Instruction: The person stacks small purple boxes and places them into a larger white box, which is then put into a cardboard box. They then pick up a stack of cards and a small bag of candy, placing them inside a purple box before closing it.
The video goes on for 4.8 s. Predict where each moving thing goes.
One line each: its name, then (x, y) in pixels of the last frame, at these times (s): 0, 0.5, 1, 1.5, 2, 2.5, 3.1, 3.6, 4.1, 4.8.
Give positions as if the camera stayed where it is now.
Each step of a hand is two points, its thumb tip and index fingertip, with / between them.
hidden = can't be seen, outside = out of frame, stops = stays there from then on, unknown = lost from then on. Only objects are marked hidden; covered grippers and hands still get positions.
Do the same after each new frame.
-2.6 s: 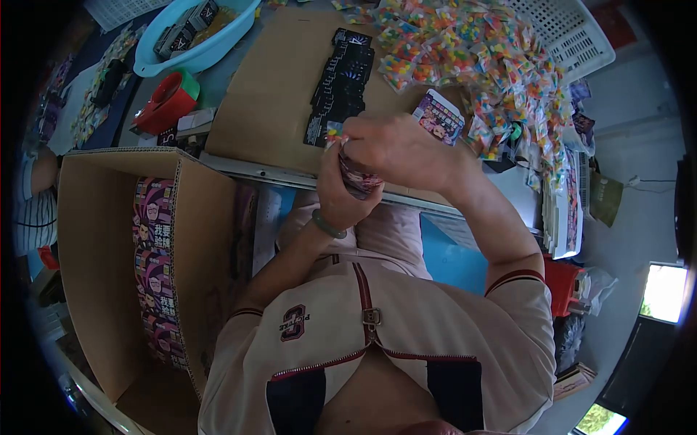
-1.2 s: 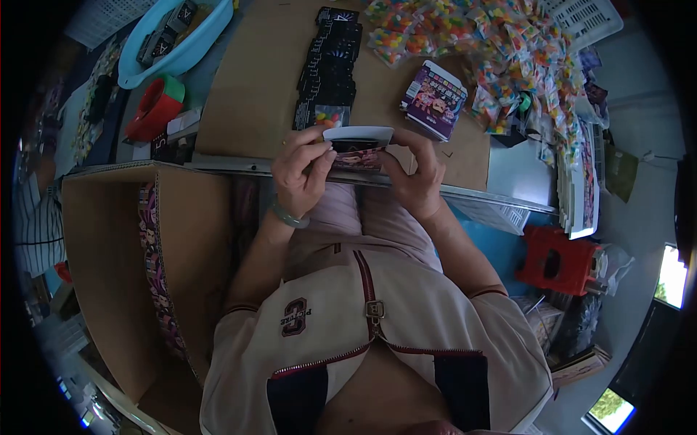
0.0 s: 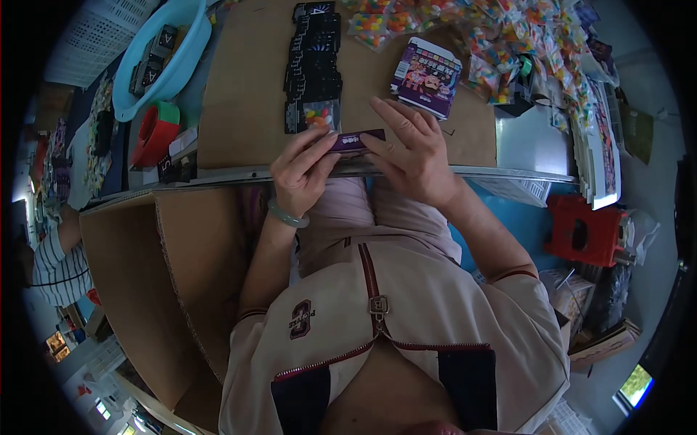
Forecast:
small purple box: (355, 144) (489, 124) (559, 152) stops
small purple box: (426, 78) (426, 78) (426, 78) (425, 77) (395, 130) (372, 216) (375, 232) (377, 230) (310, 165) (270, 164)
small bag of candy: (318, 115) (318, 115) (318, 115) (318, 115) (318, 115) (318, 115) (318, 115) (318, 115) (318, 115) (302, 131)
left hand: (337, 153)/(338, 137) (425, 132)/(425, 121) (401, 88)/(389, 72) (423, 96)/(396, 52) (381, 114)/(373, 93) (349, 195)/(351, 188) (358, 214)/(356, 206) (361, 213)/(367, 210) (284, 183)/(261, 153) (310, 164)/(236, 155)
right hand: (372, 159)/(368, 140) (481, 135)/(502, 102) (558, 145)/(571, 131) (423, 58)/(433, 49) (407, 101)/(417, 81) (393, 196)/(391, 184) (387, 214)/(388, 211) (400, 216)/(391, 208) (341, 176)/(329, 152) (329, 143)/(314, 119)

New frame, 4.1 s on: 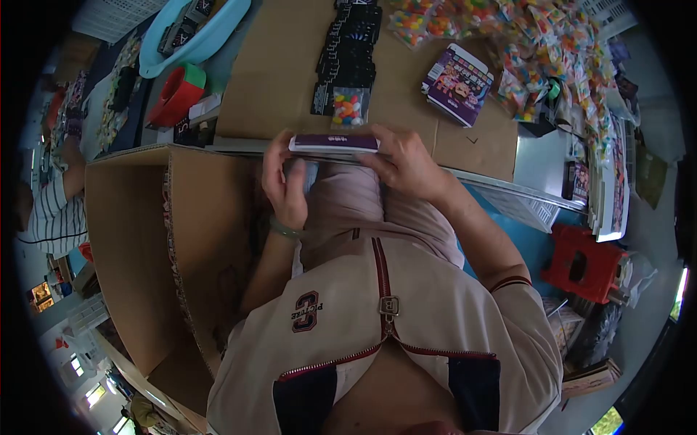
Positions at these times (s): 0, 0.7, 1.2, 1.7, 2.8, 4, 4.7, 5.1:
small purple box: (333, 147) (290, 138) (294, 136) (294, 136) (292, 138) (306, 126) (356, 116) (360, 120)
small bag of candy: (348, 107) (328, 113) (328, 120) (328, 119) (328, 119) (369, 86) hidden hidden
stack of black cards: (332, 100) (332, 100) (329, 111) (338, 108) (334, 113) (336, 85) (366, 110) (364, 122)
left hand: (304, 160)/(285, 128) (332, 147)/(259, 125) (334, 147)/(263, 126) (334, 149)/(261, 125) (334, 147)/(263, 126) (346, 141)/(278, 113) (392, 138)/(327, 97) (347, 134)/(331, 115)
right hand: (363, 163)/(355, 137) (354, 130)/(344, 103) (358, 133)/(353, 110) (360, 95)/(364, 82) (358, 104)/(361, 88) (383, 86)/(381, 55) (401, 120)/(402, 94) (388, 133)/(394, 114)

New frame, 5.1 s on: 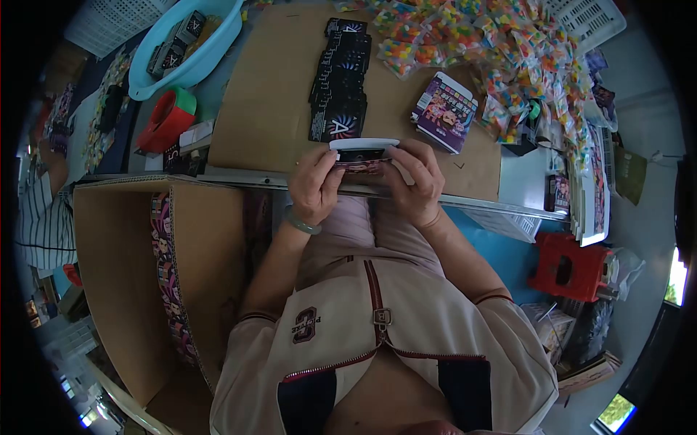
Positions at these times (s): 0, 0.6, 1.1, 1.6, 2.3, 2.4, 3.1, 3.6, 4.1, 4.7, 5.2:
small purple box: (363, 157) (361, 159) (358, 159) (394, 157) (553, 186) (556, 186) (552, 192) stops
small purple box: (444, 112) (444, 112) (444, 112) (444, 112) (444, 112) (451, 111) (431, 127) (408, 170) (382, 214) (388, 251) (387, 249)
left hand: (344, 166)/(331, 149) (338, 164)/(340, 153) (339, 163)/(346, 146) (391, 161)/(393, 151) (444, 112)/(419, 94) (442, 107)/(421, 90) (408, 141)/(414, 103) (388, 155)/(385, 136) (358, 186)/(362, 176) (365, 229)/(359, 223) (371, 231)/(377, 218)
right hand: (384, 165)/(391, 148) (390, 172)/(387, 162) (383, 167)/(378, 157) (386, 180)/(413, 138) (558, 177)/(570, 170) (559, 172)/(573, 160) (426, 119)/(432, 115) (401, 147)/(407, 141) (401, 193)/(404, 181) (406, 237)/(401, 231) (398, 236)/(389, 221)

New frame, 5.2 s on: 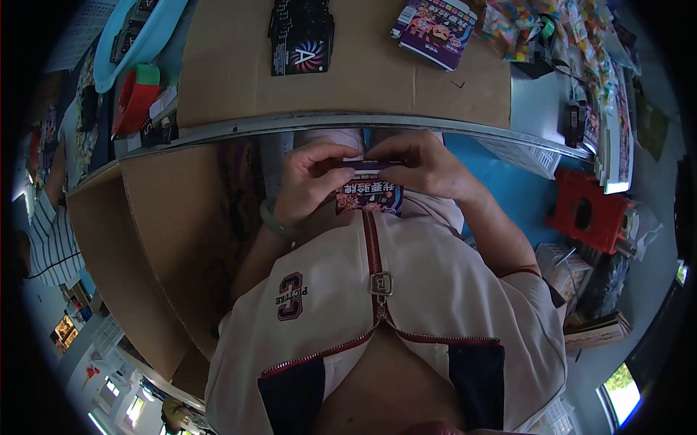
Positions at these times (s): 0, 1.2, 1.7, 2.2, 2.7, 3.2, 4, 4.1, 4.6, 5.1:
small purple box: (368, 190) (341, 177) (264, 92) (260, 95) (259, 115) (258, 121) (257, 100) (259, 97) (266, 101) (259, 99)
small bag of candy: hidden hidden hidden outside (287, 74) (299, 89) (332, 36) (326, 30) hidden hidden
stack of black cards: (302, 55) (302, 55) (302, 55) (302, 55) (294, 61) (296, 74) (310, 42) (292, 42) (283, 92) (293, 90)
left hand: (349, 169)/(355, 152) (315, 140)/(321, 130) (307, 121)/(224, 90) (319, 98)/(231, 86) (317, 117)/(232, 99) (319, 122)/(232, 107) (319, 105)/(235, 87) (323, 102)/(238, 86) (329, 102)/(245, 85) (274, 104)/(241, 90)
right hand: (382, 172)/(371, 155) (364, 149)/(353, 127) (298, 99)/(298, 78) outside (302, 81)/(299, 58) (314, 86)/(316, 47) (330, 55)/(340, 26) (330, 36)/(342, 2) (297, 86)/(255, 70) (322, 97)/(317, 78)

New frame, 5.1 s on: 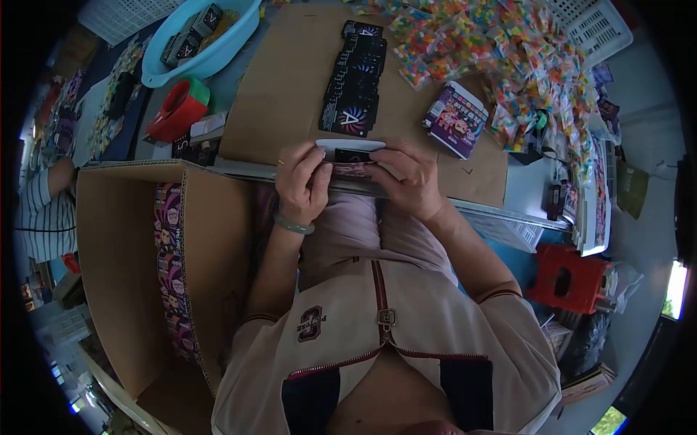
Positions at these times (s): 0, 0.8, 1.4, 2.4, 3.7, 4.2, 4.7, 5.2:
small purple box: (351, 159) (349, 160) (366, 157) (564, 194) (556, 201) stops
small purple box: (456, 120) (456, 120) (456, 120) (463, 118) (411, 156) (385, 219) (393, 246) (396, 245)
left hand: (334, 164)/(316, 144) (330, 154)/(332, 144) (357, 157)/(357, 146) (450, 111)/(437, 92) (388, 156)/(381, 131) (361, 194)/(363, 190) (371, 224)/(369, 219) (381, 230)/(382, 218)
right hand: (373, 168)/(376, 152) (373, 159)/(366, 146) (362, 193)/(380, 143) (564, 183)/(578, 175) (409, 138)/(426, 135) (399, 210)/(400, 191) (410, 231)/(406, 223) (415, 234)/(411, 227)

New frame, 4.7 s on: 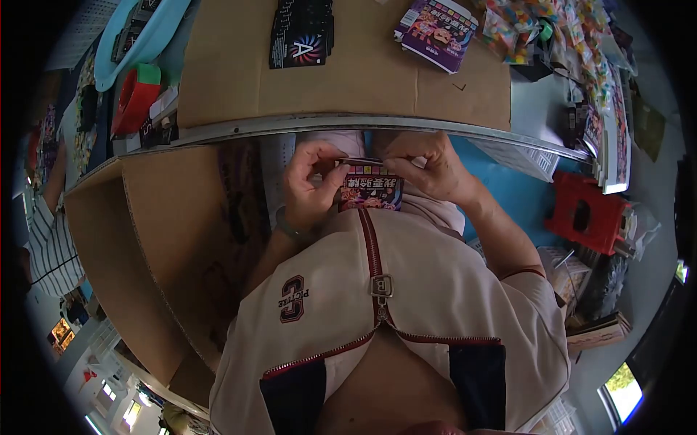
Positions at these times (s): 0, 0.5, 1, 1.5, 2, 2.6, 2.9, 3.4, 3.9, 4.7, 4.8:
small purple box: (369, 187) (373, 186) (374, 188) (340, 159) (265, 103) (264, 102) (261, 114) (260, 121) stops
small bag of candy: hidden hidden hidden hidden hidden outside (276, 71) (280, 88) stops
stack of black cards: (298, 49) (298, 49) (298, 49) (298, 49) (298, 49) (298, 49) (292, 60) (291, 69) (287, 73) (296, 71) (296, 71)
left hand: (342, 164)/(339, 158) (354, 169)/(354, 155) (356, 164)/(361, 163) (306, 137)/(311, 123) (307, 100)/(214, 90) (300, 99)/(226, 85) (299, 113)/(223, 99) (300, 126)/(222, 110) stops
right hand: (390, 166)/(384, 158) (397, 170)/(391, 162) (401, 175)/(393, 168) (390, 164)/(359, 141) (305, 103)/(285, 81) (361, 5)/outside (300, 85)/(294, 53) (318, 107)/(296, 74) (314, 106)/(305, 68) (349, 57)/(322, 39) (345, 56)/(321, 38)

